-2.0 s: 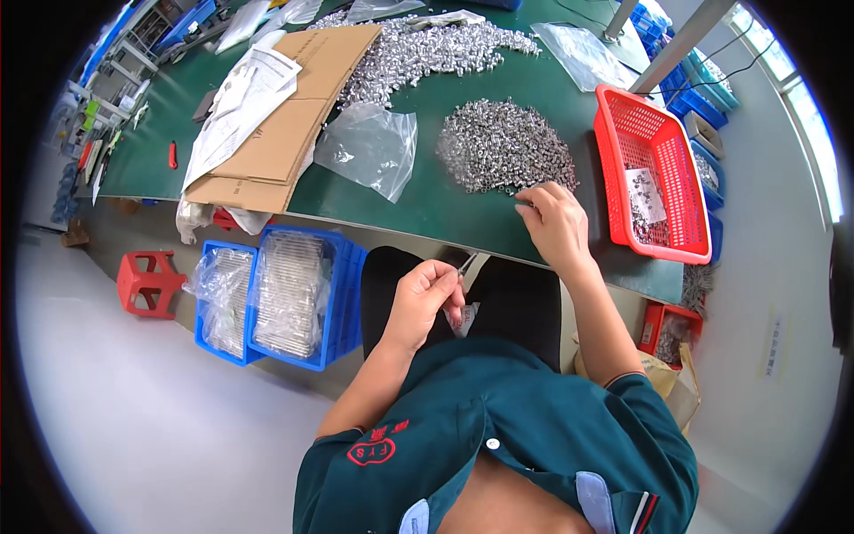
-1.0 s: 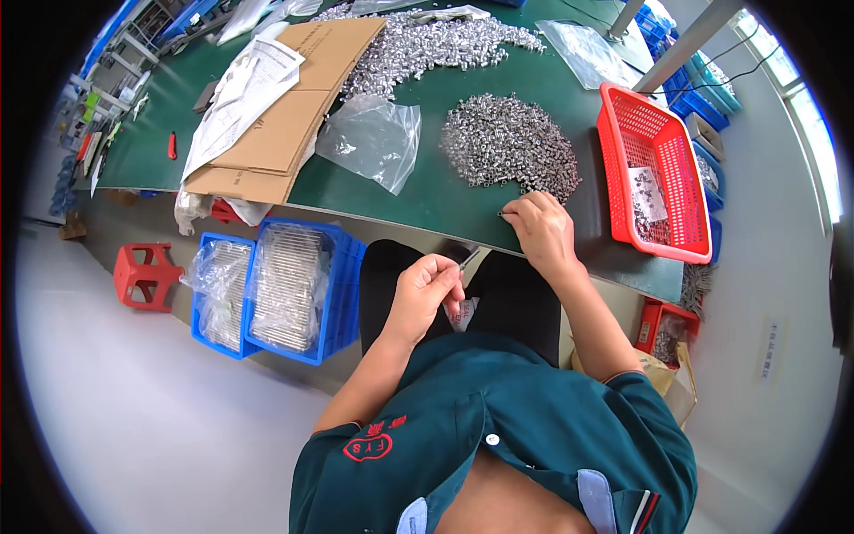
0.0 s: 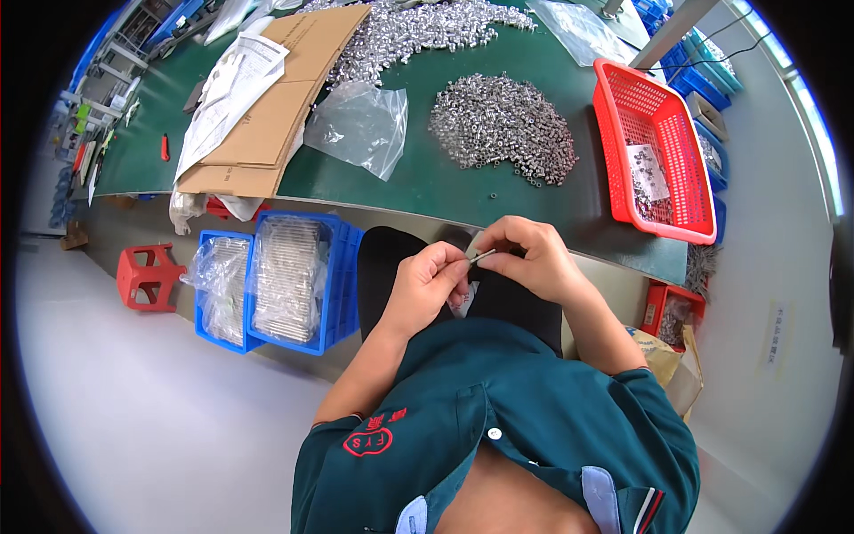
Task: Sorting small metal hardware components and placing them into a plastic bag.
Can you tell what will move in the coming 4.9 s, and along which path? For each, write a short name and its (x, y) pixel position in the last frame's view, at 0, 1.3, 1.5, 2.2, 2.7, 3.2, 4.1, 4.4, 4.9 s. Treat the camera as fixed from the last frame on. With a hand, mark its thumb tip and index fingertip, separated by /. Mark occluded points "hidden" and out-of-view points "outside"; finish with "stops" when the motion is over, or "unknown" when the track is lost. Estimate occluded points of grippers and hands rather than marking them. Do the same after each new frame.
small metal ring: hidden hidden hidden hidden hidden (498, 183) (487, 249) (482, 248) (470, 254)
right hand: (489, 261)/(488, 245) (490, 243)/(488, 238) (490, 252)/(488, 247) (536, 188)/(541, 179) (509, 188)/(511, 180) (507, 185)/(511, 180) (495, 238)/(492, 243) (489, 238)/(482, 243) (479, 250)/(480, 245)

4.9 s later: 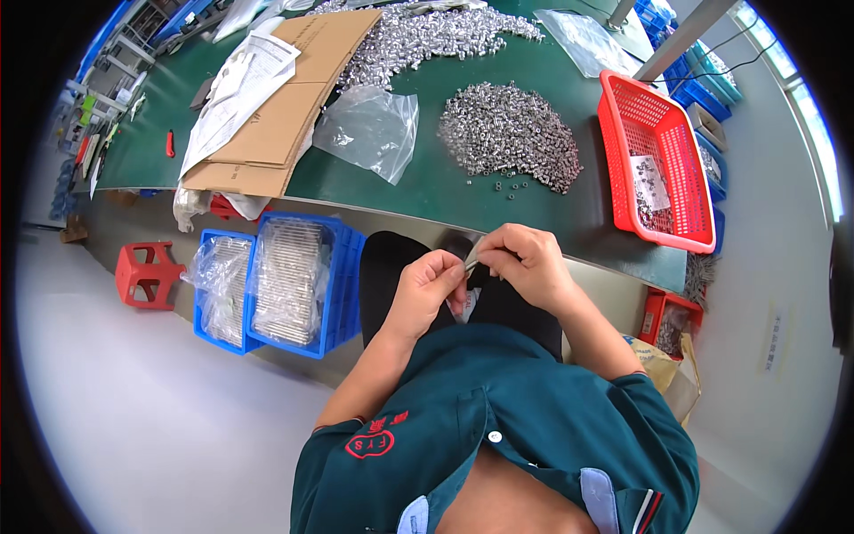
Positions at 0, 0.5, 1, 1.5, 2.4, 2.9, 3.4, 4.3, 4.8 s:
thin metal rod: (471, 264) (467, 262) (453, 249) (444, 248) (464, 254) (468, 248) (467, 247) (474, 258) (460, 248)
small metal ring: hidden hidden hidden hidden (507, 191) (507, 191) (505, 213) (483, 256) hidden
left hand: (460, 266)/(464, 273) (456, 266)/(459, 271) (441, 259)/(448, 266) (432, 259)/(438, 266) (454, 260)/(458, 264) (453, 257)/(459, 264) (454, 256)/(458, 262) (461, 261)/(465, 268) (447, 258)/(452, 264)
right hand: (485, 256)/(486, 250) (481, 253)/(486, 247) (481, 229)/(471, 212) (476, 192)/(475, 185) (478, 241)/(472, 243) (523, 208)/(523, 197) (506, 217)/(505, 213) (488, 259)/(488, 250) (505, 193)/(506, 182)

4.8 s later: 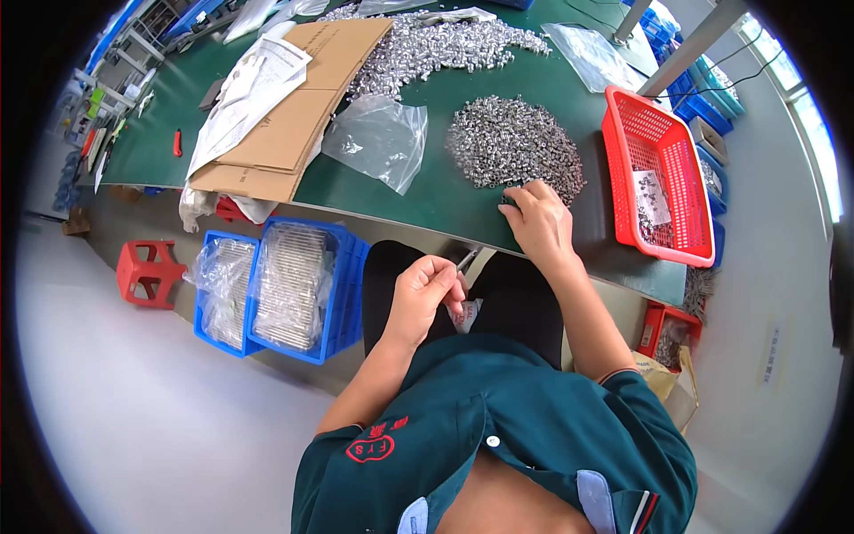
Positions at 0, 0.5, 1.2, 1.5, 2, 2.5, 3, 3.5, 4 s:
thin metal rod: (466, 259) (472, 261) (480, 264) (479, 271) (513, 264) (646, 191) (628, 189) (460, 208) (451, 257)
small metal ring: hidden (509, 220) (490, 253) (487, 263) hidden hidden hidden hidden hidden
right hand: (510, 206)/(512, 195) (517, 224)/(518, 216) (498, 254)/(495, 251) (498, 263)/(499, 256) (536, 260)/(536, 251) (647, 206)/(656, 185) (667, 205)/(671, 193) (557, 226)/(560, 217) (507, 228)/(510, 222)

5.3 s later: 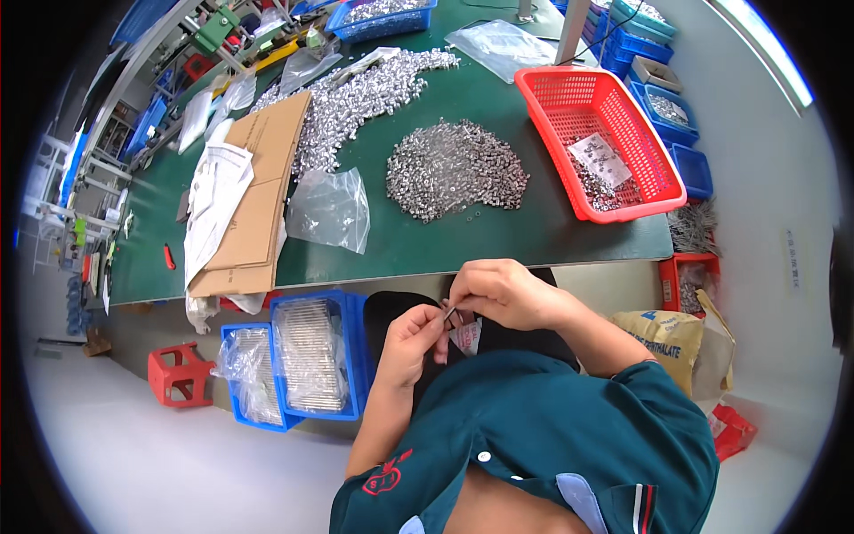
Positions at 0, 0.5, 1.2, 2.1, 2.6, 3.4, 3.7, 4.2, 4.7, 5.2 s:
thin metal rod: (448, 312) (445, 302) (445, 299) (444, 285) (447, 298) (446, 289) (448, 287) (451, 295) (449, 295) (450, 301)
small metal ring: hidden hidden (467, 219) (454, 265) (449, 291) hidden hidden hidden hidden hidden
small metal ring: hidden hidden (474, 214) (474, 214) (474, 214) (477, 218) (452, 271) (453, 287) (451, 287) (450, 295)
left hand: (440, 316)/(448, 322) (436, 310)/(439, 312) (437, 304)/(446, 309) (433, 298)/(441, 302) (440, 305)/(449, 309) (437, 303)/(444, 307) (438, 299)/(445, 303) (441, 306)/(449, 310) stops
right hand: (467, 305)/(463, 300) (457, 292)/(459, 288) (454, 309)/(452, 300) (460, 261)/(460, 259) (459, 294)/(457, 286) (484, 220)/(484, 213) (462, 265)/(461, 263) (465, 278)/(461, 278) (462, 284)/(459, 281) (462, 294)/(459, 290)

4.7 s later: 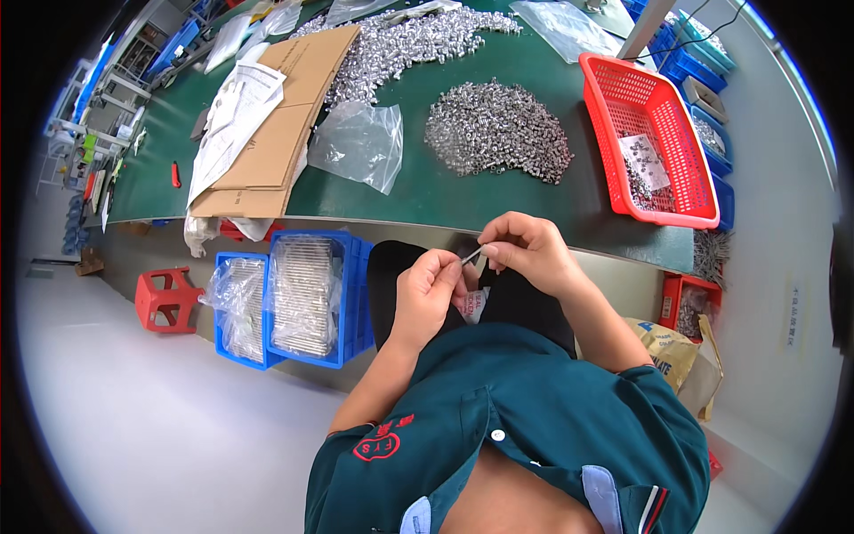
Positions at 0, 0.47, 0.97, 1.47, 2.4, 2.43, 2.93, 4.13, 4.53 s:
thin metal rod: (471, 256) (472, 263) (477, 273) (471, 259) stops
small metal ring: (480, 247) (480, 255) (483, 268) (481, 251) (485, 251) (486, 251) (479, 256) (489, 250) (482, 247)

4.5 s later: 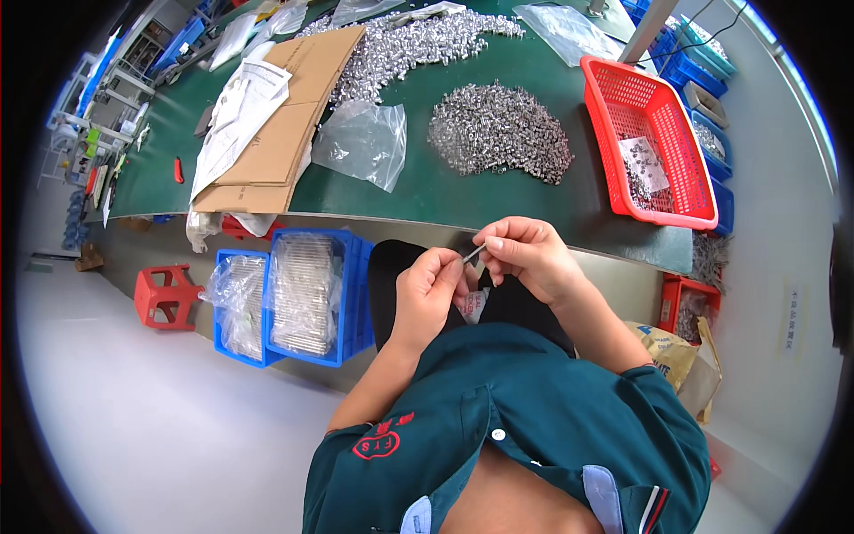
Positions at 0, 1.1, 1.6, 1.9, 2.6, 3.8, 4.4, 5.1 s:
thin metal rod: (474, 254) (472, 250) (470, 249) (469, 250) (474, 235) (477, 248) (477, 249) (480, 257)
small metal ring: hidden hidden hidden (500, 178) (519, 192) (484, 240) (484, 241) (488, 251)
right hand: (492, 241)/(481, 242) (495, 248)/(488, 232) (513, 182)/(510, 170) (507, 181)/(508, 176) (524, 193)/(524, 190) (491, 240)/(491, 237) (490, 252)/(483, 238) (495, 254)/(491, 250)

